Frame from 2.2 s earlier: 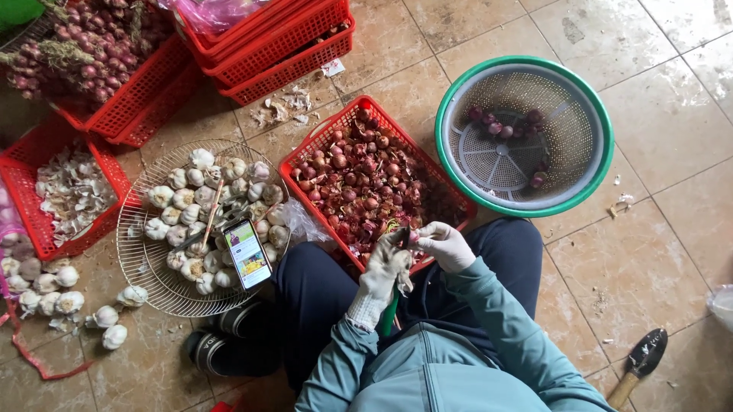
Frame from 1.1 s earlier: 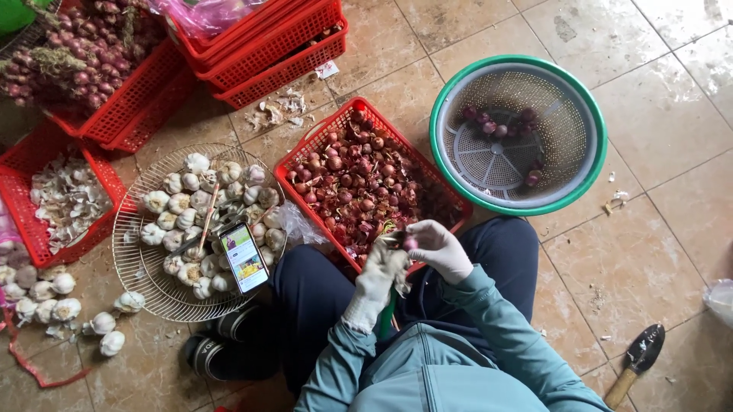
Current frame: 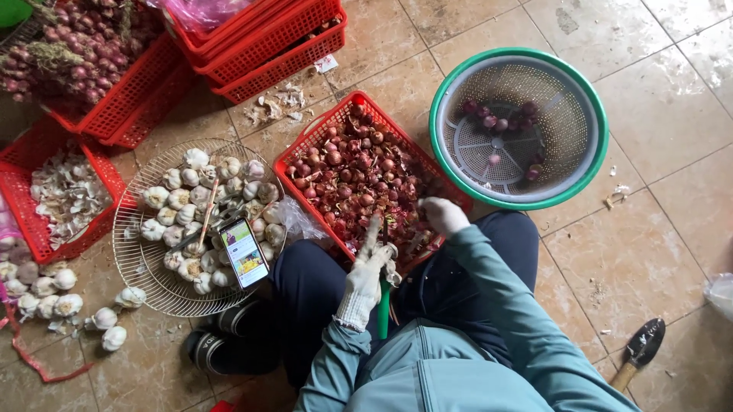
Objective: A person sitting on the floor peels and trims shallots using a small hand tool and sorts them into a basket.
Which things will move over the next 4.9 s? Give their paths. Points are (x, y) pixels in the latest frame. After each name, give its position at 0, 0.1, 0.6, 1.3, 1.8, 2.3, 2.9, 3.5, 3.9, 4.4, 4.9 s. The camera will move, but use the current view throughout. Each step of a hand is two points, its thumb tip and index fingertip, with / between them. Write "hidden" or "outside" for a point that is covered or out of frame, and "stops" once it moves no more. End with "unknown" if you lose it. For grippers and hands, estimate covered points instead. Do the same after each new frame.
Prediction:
green-handled knife: (385, 278) (384, 280) (391, 280) (398, 275) (405, 260) (405, 260) (385, 282) (388, 280) stops
small pinkish shallot: hidden hidden (417, 217) (413, 231) (418, 235) (421, 235) (416, 232) (410, 234) (416, 230) (413, 232) (420, 231)
left hand: (387, 246)/(382, 231) (388, 247)/(382, 231) (400, 253)/(393, 224) (408, 253)/(404, 226) (418, 240)/(415, 223) (418, 253)/(414, 224) (391, 249)/(383, 216) (402, 250)/(402, 231) (408, 248)/(401, 224) (393, 238)/(382, 218) (400, 247)/(397, 223)
right hand: (428, 216)/(425, 199) (426, 229)/(425, 215) (420, 221)/(413, 208) (407, 241)/(414, 222) (417, 233)/(410, 217) (420, 228)/(416, 222) (422, 232)/(409, 219) (411, 238)/(408, 222) (417, 237)/(416, 214) (416, 234)/(411, 216) (423, 233)/(421, 220)

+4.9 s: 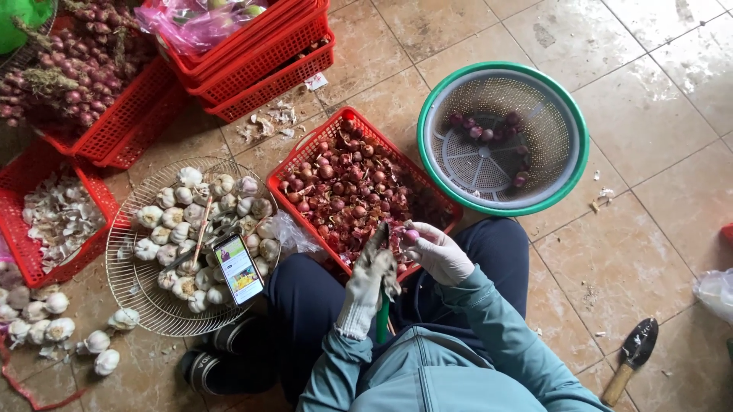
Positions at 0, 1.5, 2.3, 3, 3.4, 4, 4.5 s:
small pinkish shallot: (410, 237) hidden (503, 142) stops
dark red shallot: hidden (376, 231) (375, 234) (370, 236) (382, 234) (403, 231) (403, 237)
left hand: (392, 254)/(388, 230) (378, 252)/(371, 228) (376, 256)/(371, 232) (370, 258)/(367, 235) (380, 260)/(369, 231) (401, 263)/(393, 227) (388, 248)/(392, 254)
right hand: (414, 239)/(411, 226) (392, 239)/(383, 228) (374, 233)/(378, 227) (375, 229)/(380, 225) (403, 225)/(400, 209) (403, 241)/(402, 226) (402, 244)/(402, 232)

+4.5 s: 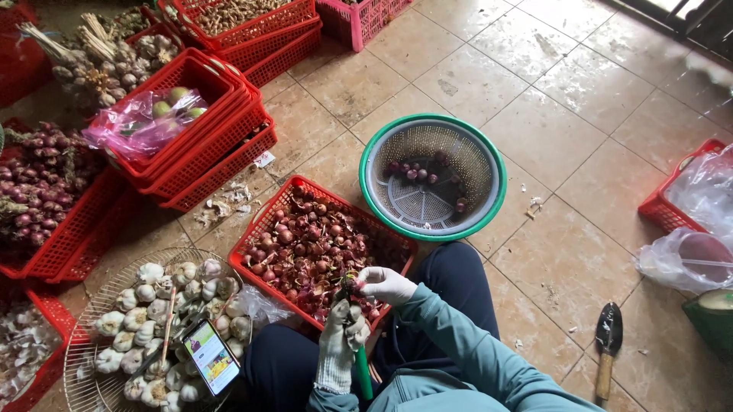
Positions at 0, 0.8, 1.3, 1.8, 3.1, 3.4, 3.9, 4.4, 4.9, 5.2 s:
green-handled knife: (356, 338) (350, 331) (347, 325) (352, 329) (351, 333) (345, 329) (340, 327) (348, 331) (347, 331) (357, 323)
dark red shallot: (359, 284) (357, 280) (357, 278) (357, 274) (357, 276) (357, 278) (358, 270) (365, 258) (363, 265) (364, 268)
left hand: (344, 298)/(350, 303) (346, 299)/(338, 291) (330, 279)/(325, 274) (360, 297)/(352, 275) (348, 301)/(346, 277) (338, 299)/(332, 284) (329, 293)/(318, 277) (348, 291)/(331, 265) (343, 287)/(333, 266) (364, 294)/(353, 271)
right hand: (358, 291)/(357, 279) (362, 284)/(354, 271) (363, 277)/(357, 267) (358, 279)/(358, 265) (362, 279)/(355, 263) (360, 282)/(355, 263) (362, 276)/(357, 259) (367, 268)/(368, 248) (363, 274)/(364, 257) (361, 278)/(363, 260)

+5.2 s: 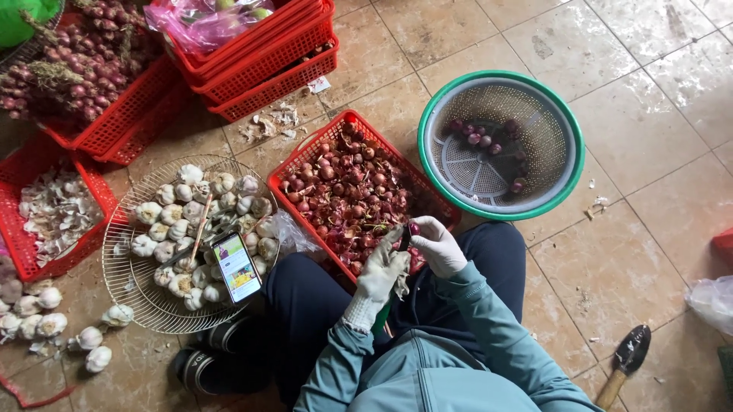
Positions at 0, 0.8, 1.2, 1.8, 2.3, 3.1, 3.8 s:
green-handled knife: (393, 280) (386, 286) (369, 285) (364, 290) (373, 289) (380, 290) (385, 268)
dark red shallot: (412, 229) (408, 232) (482, 174) (482, 174) hidden hidden hidden
reddish-brown shallot: hidden hidden hidden (393, 212) (389, 217) (396, 236) (401, 238)
left hand: (407, 255)/(400, 229) (387, 246)/(382, 226) (365, 248)/(362, 241) (363, 250)/(357, 236) (381, 256)/(371, 228) (392, 261)/(390, 238) (395, 256)/(390, 232)
right hand: (407, 239)/(413, 221) (413, 231)/(407, 220) (450, 194)/(435, 189) (393, 220)/(395, 211) (389, 228)/(388, 216) (400, 241)/(395, 230) (406, 237)/(403, 228)

